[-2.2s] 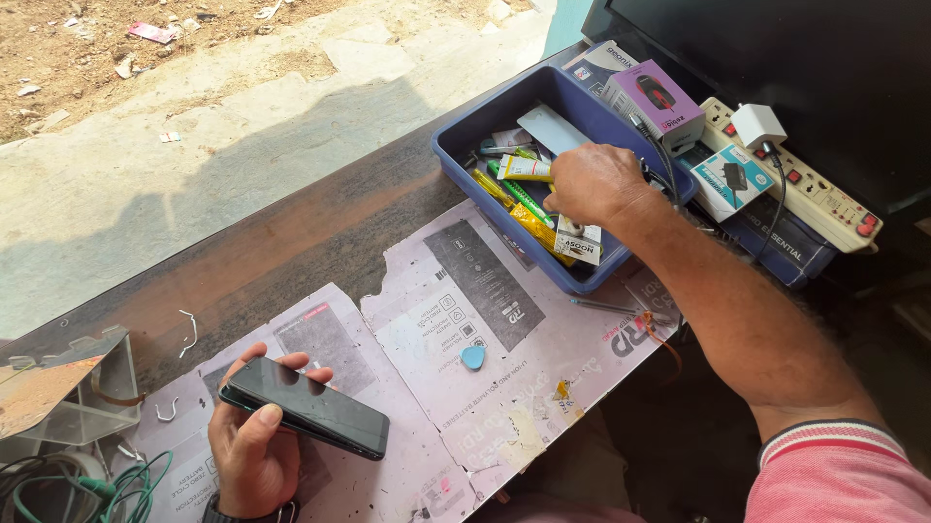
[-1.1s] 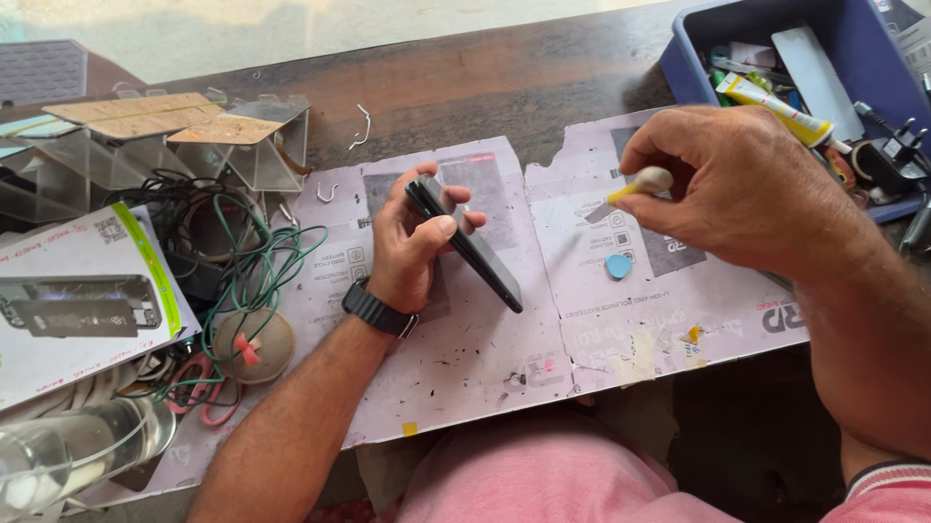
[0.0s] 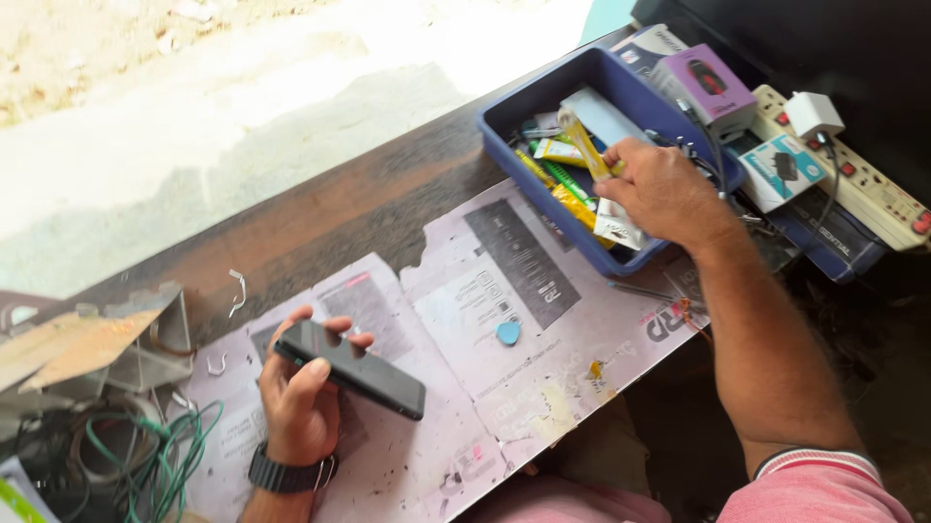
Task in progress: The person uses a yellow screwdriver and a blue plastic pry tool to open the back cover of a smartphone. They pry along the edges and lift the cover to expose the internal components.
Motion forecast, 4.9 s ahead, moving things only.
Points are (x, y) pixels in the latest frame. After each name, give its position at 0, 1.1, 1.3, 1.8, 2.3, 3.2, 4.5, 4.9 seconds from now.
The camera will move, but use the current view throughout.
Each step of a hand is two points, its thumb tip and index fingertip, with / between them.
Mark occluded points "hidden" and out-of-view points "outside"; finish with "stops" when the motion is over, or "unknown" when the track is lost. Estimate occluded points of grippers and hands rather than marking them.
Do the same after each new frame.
black and teal smartphone: (351, 370) (358, 369) (357, 364) (373, 358) (376, 357) (385, 350) (391, 345) (392, 344)
yellow-handled knife: (586, 150) (580, 227) (509, 318) (486, 326) (497, 350) (501, 378) (512, 367) (514, 378)
left hand: (319, 366)/(311, 308) (325, 360)/(313, 310) (324, 356)/(307, 310) (342, 351)/(316, 304) (347, 348)/(319, 301) (373, 345)/(312, 305) (386, 344)/(323, 305) (385, 343)/(324, 305)
right hand: (599, 180)/(610, 165) (521, 254)/(519, 243) (452, 353)/(457, 335) (425, 349)/(431, 334) (428, 363)/(420, 355) (420, 379)/(403, 374) (434, 374)/(423, 369) (437, 374)/(422, 373)

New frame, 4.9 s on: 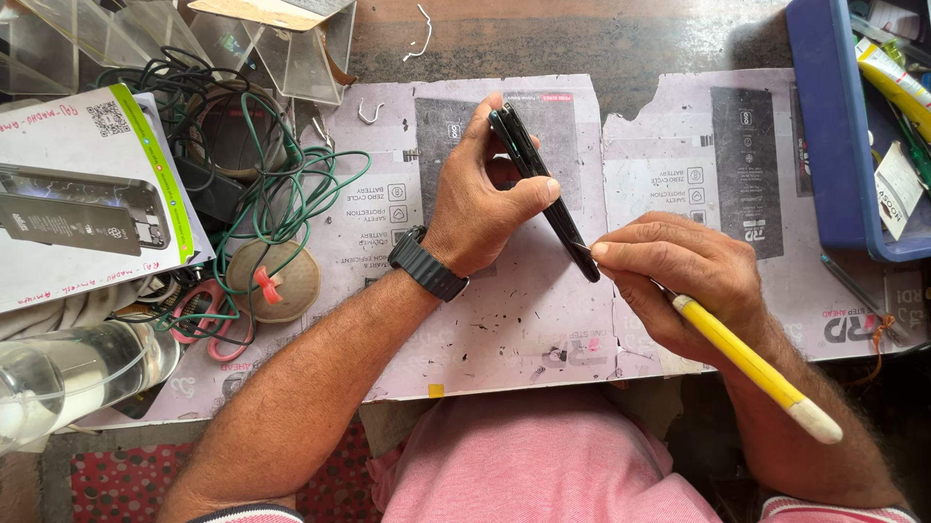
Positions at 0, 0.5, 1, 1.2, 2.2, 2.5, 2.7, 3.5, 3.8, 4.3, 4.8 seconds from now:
black and teal smartphone: (545, 192) (544, 193) (542, 197) (542, 197) (544, 200) (547, 197) (545, 199) (542, 199) (543, 202) (524, 202) (502, 186)
yellow-handled knife: (713, 331) (729, 326) (727, 324) (710, 350) (711, 353) (716, 355) (723, 344) (693, 388) (718, 344) outside outside
left hand: (550, 187)/(496, 96) (551, 190)/(496, 96) (549, 192)/(496, 98) (550, 191)/(497, 100) (554, 192)/(502, 101) (555, 194)/(501, 101) (554, 194)/(500, 101) (553, 195)/(502, 102) (553, 194)/(502, 104) (530, 197)/(513, 98) (499, 178)/(500, 89)
right hand: (604, 263)/(601, 253) (608, 265)/(615, 252) (607, 273)/(609, 257) (605, 276)/(601, 264) (605, 277)/(616, 266) (607, 279)/(618, 268) (608, 280)/(612, 271) (608, 295)/(601, 281) (607, 282)/(619, 271) (875, 267)/(919, 239) (902, 213)/(914, 215)

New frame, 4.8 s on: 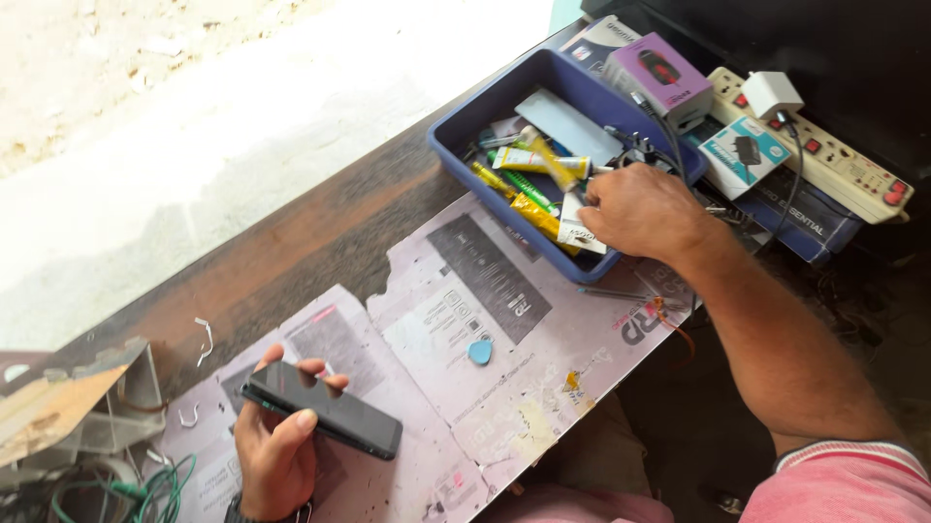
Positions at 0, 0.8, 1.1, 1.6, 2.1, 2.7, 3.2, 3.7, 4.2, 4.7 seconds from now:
black and teal smartphone: (323, 410) (323, 416) (333, 403) (320, 441) (327, 445) (327, 452) (329, 453) (333, 455) stops
yellow-handled knife: (551, 161) (525, 196) (511, 215) hidden hidden hidden hidden hidden hidden hidden
yellow screwdriver: (496, 183) (498, 156) (547, 262) (456, 440) (437, 449) (431, 451) (428, 466) (406, 464) (411, 449) (419, 450)
left hand: (303, 416)/(282, 349) (304, 417)/(284, 354) (319, 404)/(290, 340) (302, 451)/(284, 373) (312, 453)/(291, 375) (315, 457)/(290, 382) (316, 456)/(286, 384) (324, 457)/(290, 387) stops
right hand: (585, 213)/(600, 203) (512, 174)/(499, 153) (563, 253)/(546, 237) (451, 461)/(452, 427) (426, 475)/(433, 440) (416, 473)/(431, 439) (395, 488)/(402, 471) (385, 500)/(391, 483) (392, 486)/(396, 477) (399, 486)/(400, 473)

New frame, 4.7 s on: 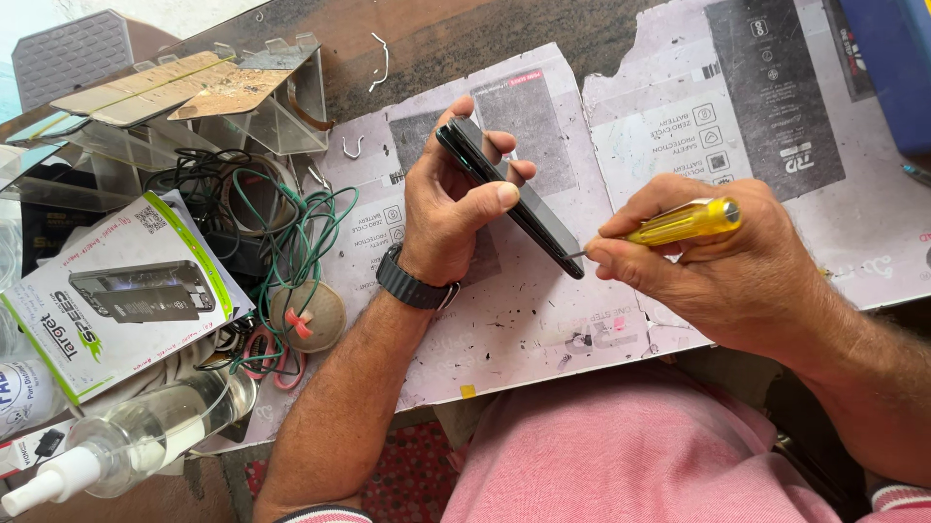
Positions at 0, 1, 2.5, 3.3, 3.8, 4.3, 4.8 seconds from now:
black and teal smartphone: (511, 198) (501, 199) (468, 178) (477, 193) stops
yellow screwdriver: (666, 230) (667, 241) (729, 215) stops
left hand: (509, 193)/(471, 102) (493, 190)/(473, 97) (411, 157)/(457, 107) (456, 192)/(431, 93) (458, 176)/(436, 106) stops
right hand: (597, 259)/(599, 245) (638, 271)/(654, 223) (529, 255)/(517, 210) (551, 285)/(518, 195) (546, 268)/(521, 200) (546, 267)/(521, 201) (549, 260)/(525, 202)

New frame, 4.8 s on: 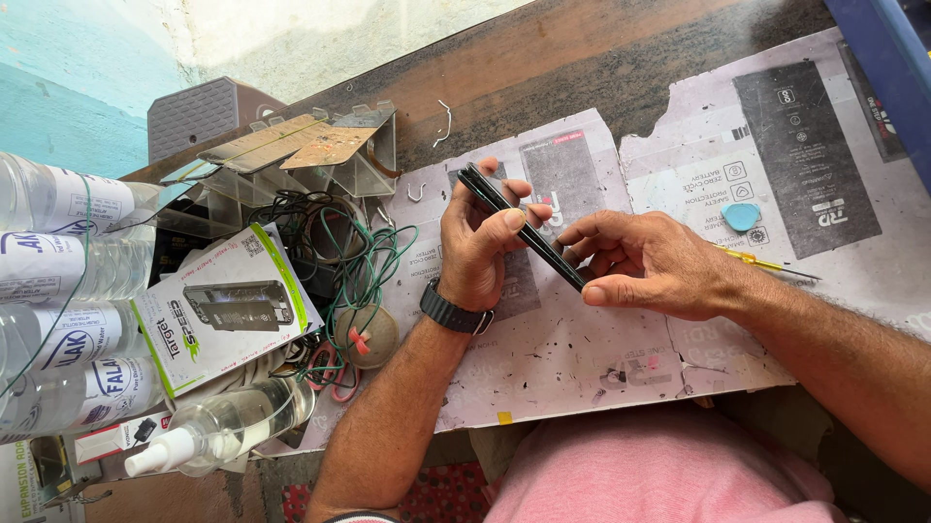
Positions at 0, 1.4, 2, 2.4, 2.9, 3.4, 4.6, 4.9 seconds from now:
black and teal smartphone: (524, 228) (524, 239) (525, 238) (525, 239) (525, 244) (527, 244) (560, 259) (551, 270)
left hand: (511, 215)/(494, 161) (493, 232)/(504, 146) (498, 240)/(502, 142) (502, 242)/(501, 142) (503, 248)/(500, 147) (517, 261)/(492, 145) (574, 317)/(542, 203) (595, 306)/(540, 217)
right hand: (587, 294)/(566, 244) (593, 311)/(566, 248) (595, 309)/(571, 249) (596, 308)/(570, 248) (597, 311)/(567, 249) (605, 300)/(573, 244) (579, 306)/(543, 190) (579, 326)/(547, 183)

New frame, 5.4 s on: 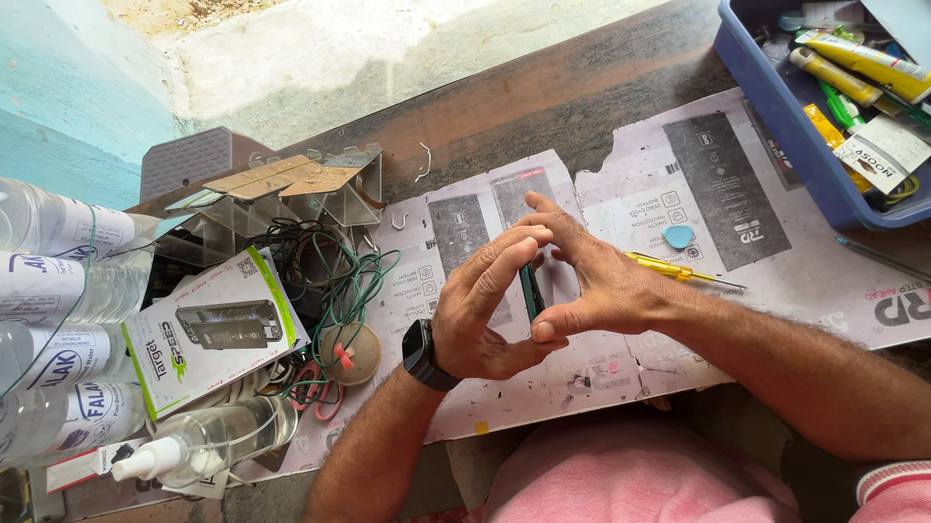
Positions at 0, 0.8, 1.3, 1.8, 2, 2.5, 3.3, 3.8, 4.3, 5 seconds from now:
black and teal smartphone: (532, 286) (542, 249) (544, 249) (544, 250) (541, 265) (535, 279) (532, 271) (518, 247) (505, 245) (504, 250)
blue plastic pry pick: (678, 237) (678, 237) (678, 237) (678, 237) (678, 237) (678, 237) (678, 237) (662, 248) (644, 261) hidden
left hand: (566, 338)/(534, 242) (509, 309)/(523, 256) (509, 301)/(520, 260) (496, 262)/(524, 236) (512, 270)/(532, 240) (515, 269)/(537, 232) (517, 262)/(542, 235) (502, 235)/(520, 216) (478, 231)/(503, 215) (480, 234)/(508, 216)
right hand: (548, 330)/(524, 220) (529, 321)/(529, 212) (529, 311)/(531, 211) (534, 338)/(528, 220) (544, 358)/(515, 237) (563, 376)/(508, 237) (583, 378)/(539, 224) (689, 238)/(696, 210) (637, 278)/(636, 253) (553, 322)/(548, 303)

